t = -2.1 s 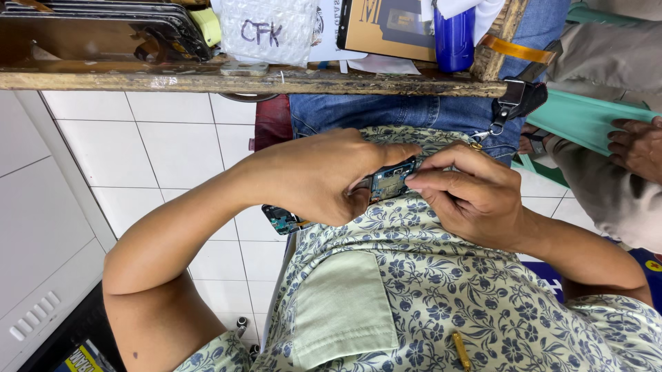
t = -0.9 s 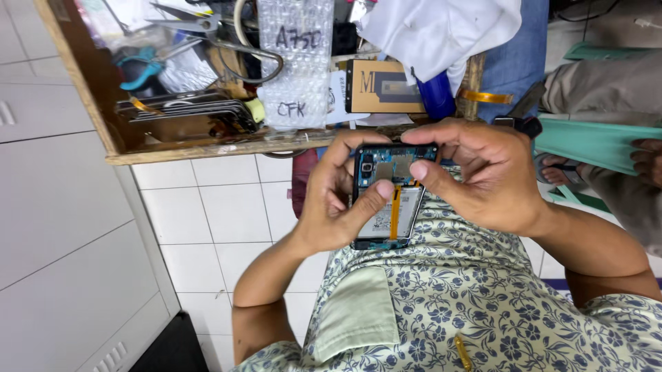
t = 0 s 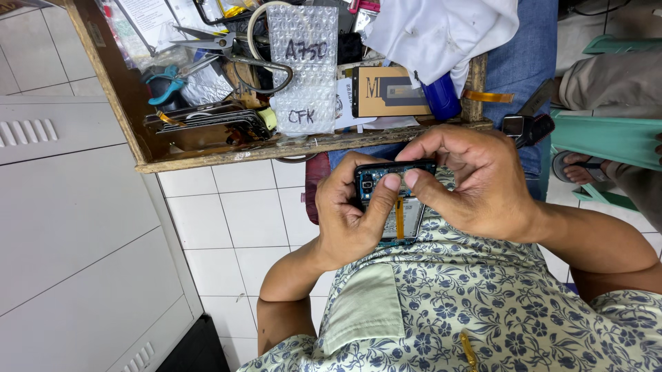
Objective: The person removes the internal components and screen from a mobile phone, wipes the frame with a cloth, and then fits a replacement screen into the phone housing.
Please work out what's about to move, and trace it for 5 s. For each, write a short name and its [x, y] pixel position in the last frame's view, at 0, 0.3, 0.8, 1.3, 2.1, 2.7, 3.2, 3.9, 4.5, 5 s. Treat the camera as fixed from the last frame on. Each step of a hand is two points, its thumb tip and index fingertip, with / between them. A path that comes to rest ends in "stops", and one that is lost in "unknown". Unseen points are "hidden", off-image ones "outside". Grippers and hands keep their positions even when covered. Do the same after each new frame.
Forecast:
opened phone chassis: [396, 205] [395, 204] [395, 205] [374, 172] outside outside outside outside outside outside
left hand: [394, 178]/[386, 178] [393, 177]/[385, 176] [393, 174]/[386, 177] [360, 130]/[357, 136] outside outside outside outside outside outside
right hand: [409, 177]/[404, 161] [409, 178]/[404, 161] [407, 177]/[404, 160] [403, 203]/[402, 140] [437, 73]/[428, 87] [306, 98]/outside [406, 2]/[321, 3] [378, 27]/[309, 33] [363, 63]/[339, 68] [359, 64]/[335, 20]

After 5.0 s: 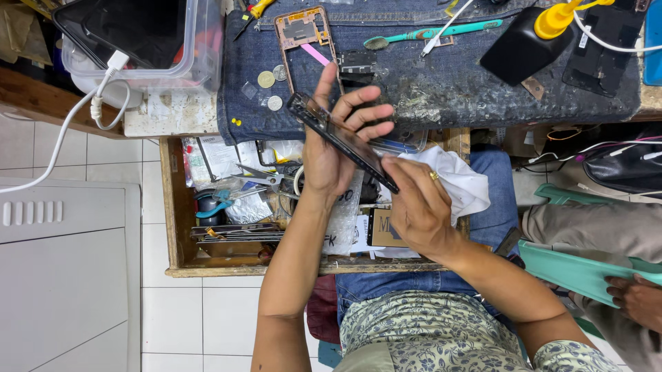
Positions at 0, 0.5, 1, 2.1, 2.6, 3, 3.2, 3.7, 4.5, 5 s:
opened phone chassis: [343, 142] [323, 133] [329, 133] [331, 130] [323, 102] [270, 88] [272, 88] [263, 95] [292, 99] [292, 96]
replacement screen with tan and green backing: hidden hidden hidden hidden hidden hidden hidden outside [324, 107] [326, 104]
left hand: [308, 100]/[331, 61] [287, 131]/[345, 71] [293, 122]/[359, 77] [305, 153]/[347, 81] [270, 107]/[358, 87] [224, 101]/[276, 62] [224, 100]/[279, 58] [271, 116]/[277, 59] [314, 150]/[325, 79] [324, 145]/[328, 73]
right hand: [396, 183]/[388, 158] [370, 191]/[375, 171] [372, 190]/[365, 178] [377, 183]/[373, 172] [361, 164]/[362, 155] unknown

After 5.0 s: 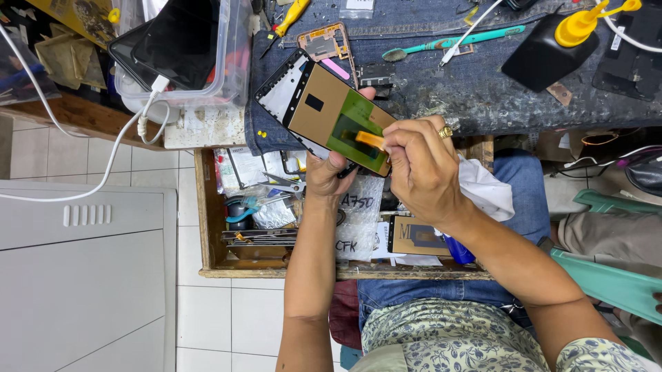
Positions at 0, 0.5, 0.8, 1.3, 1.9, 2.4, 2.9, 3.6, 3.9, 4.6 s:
left hand: [339, 157]/[343, 90] [340, 153]/[343, 87] [338, 149]/[339, 85] [337, 148]/[341, 85] [344, 142]/[341, 86] [343, 139]/[340, 84] [340, 136]/[338, 83] [342, 135]/[336, 82] [341, 134]/[335, 81] [347, 134]/[337, 81]
right hand: [391, 142]/[391, 139] [393, 136]/[393, 136] [393, 139]/[395, 138] [387, 143]/[384, 140] [396, 149]/[369, 131] [394, 144]/[368, 130] [390, 144]/[367, 129] [392, 147]/[364, 126] [393, 148]/[363, 127] [385, 145]/[370, 127]

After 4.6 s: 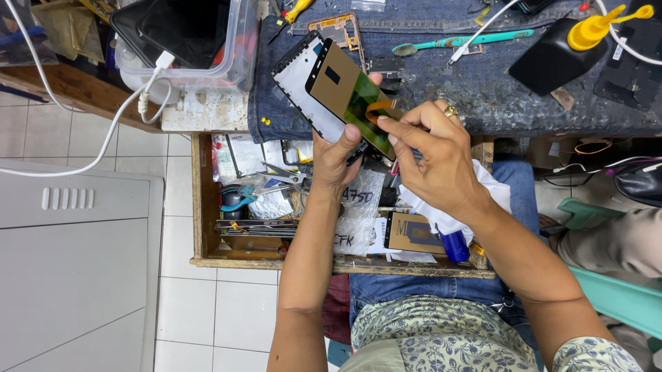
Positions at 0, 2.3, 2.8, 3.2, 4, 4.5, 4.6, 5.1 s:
opened phone chassis: [326, 98] [327, 105] [341, 106] [347, 102] [349, 105] [340, 104] [340, 103] [333, 95]
replacement screen with tan and green backing: [357, 100] [345, 125] [363, 129] [364, 129] [365, 129] [361, 123] [366, 121] [435, 69]
left hand: [358, 127]/[348, 72] [315, 147]/[366, 92] [337, 147]/[365, 108] [340, 143]/[362, 107] [338, 134]/[362, 109] [337, 142]/[376, 95] [344, 139]/[380, 90] [287, 100]/[353, 69]
right hand: [394, 139]/[381, 120] outside [387, 148]/[390, 109] [388, 148]/[395, 118] [414, 144]/[392, 124] [408, 136]/[402, 144] [409, 140]/[394, 152] [466, 87]/[452, 41]

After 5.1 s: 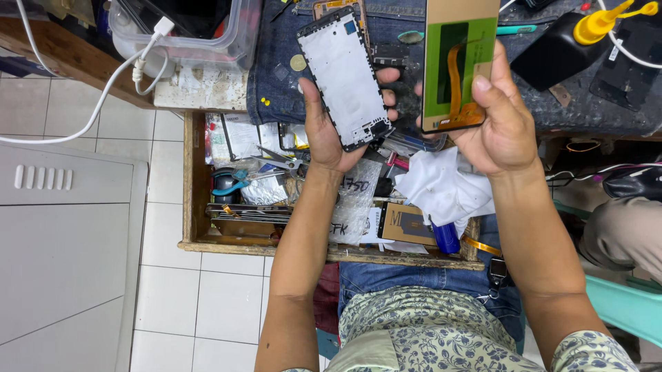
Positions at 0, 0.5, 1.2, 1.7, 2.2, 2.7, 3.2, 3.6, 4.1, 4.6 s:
opened phone chassis: [344, 80] [346, 82] [331, 80] [337, 82] [306, 80] [303, 84] [368, 102] [366, 103] [389, 112] [394, 115]
replacement screen with tan and green backing: [458, 52] [463, 37] [415, 102] [410, 105] [438, 18] [354, 22] [362, 30] stops
left hand: [298, 81]/[366, 54] [302, 83]/[368, 58] [296, 93]/[343, 47] [313, 104]/[341, 44] [259, 92]/[313, 48] [258, 94]/[311, 47] [325, 92]/[392, 77] [329, 105]/[392, 88] [351, 110]/[422, 109] [359, 113]/[425, 113]
right hand: [480, 77]/[468, 32] [512, 54]/[462, 30] [408, 152]/[422, 96] [411, 157]/[421, 100] [477, 14]/[424, 14] outside/[365, 6] [421, 10]/[419, 9] [373, 213]/[387, 155] [405, 149]/[423, 97] [409, 149]/[426, 101]

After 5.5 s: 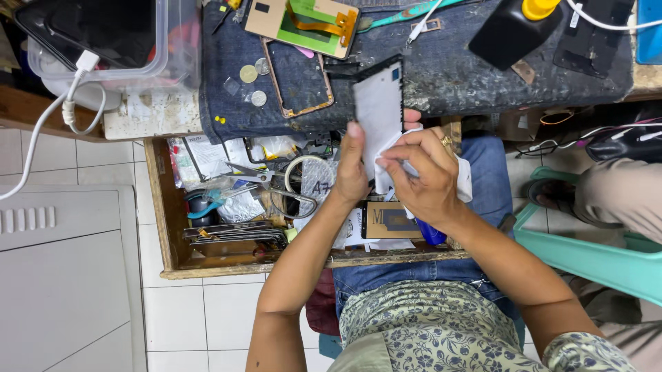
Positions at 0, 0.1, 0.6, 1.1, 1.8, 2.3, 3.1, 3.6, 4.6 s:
opened phone chassis: [379, 117] [374, 115] [354, 110] [364, 116] [317, 98] [327, 103] [326, 104] [317, 101] [354, 108]
white cloth: [419, 168] [419, 165] [431, 148] [415, 168] [403, 178] [389, 178] stops
left hand: [348, 122]/[404, 110] [342, 121]/[400, 109] [310, 109]/[390, 102] [328, 117]/[391, 105] [270, 102]/[341, 77] [282, 107]/[351, 86] [281, 106]/[354, 87] [272, 104]/[348, 84] [317, 128]/[369, 101]
right hand: [382, 160]/[389, 154] [391, 144]/[398, 140] [455, 135]/[455, 134] [391, 157]/[398, 148] [435, 138]/[432, 140] [351, 187]/[344, 136] [372, 211]/[377, 199] [399, 204]/[399, 198] [375, 166]/[375, 159]

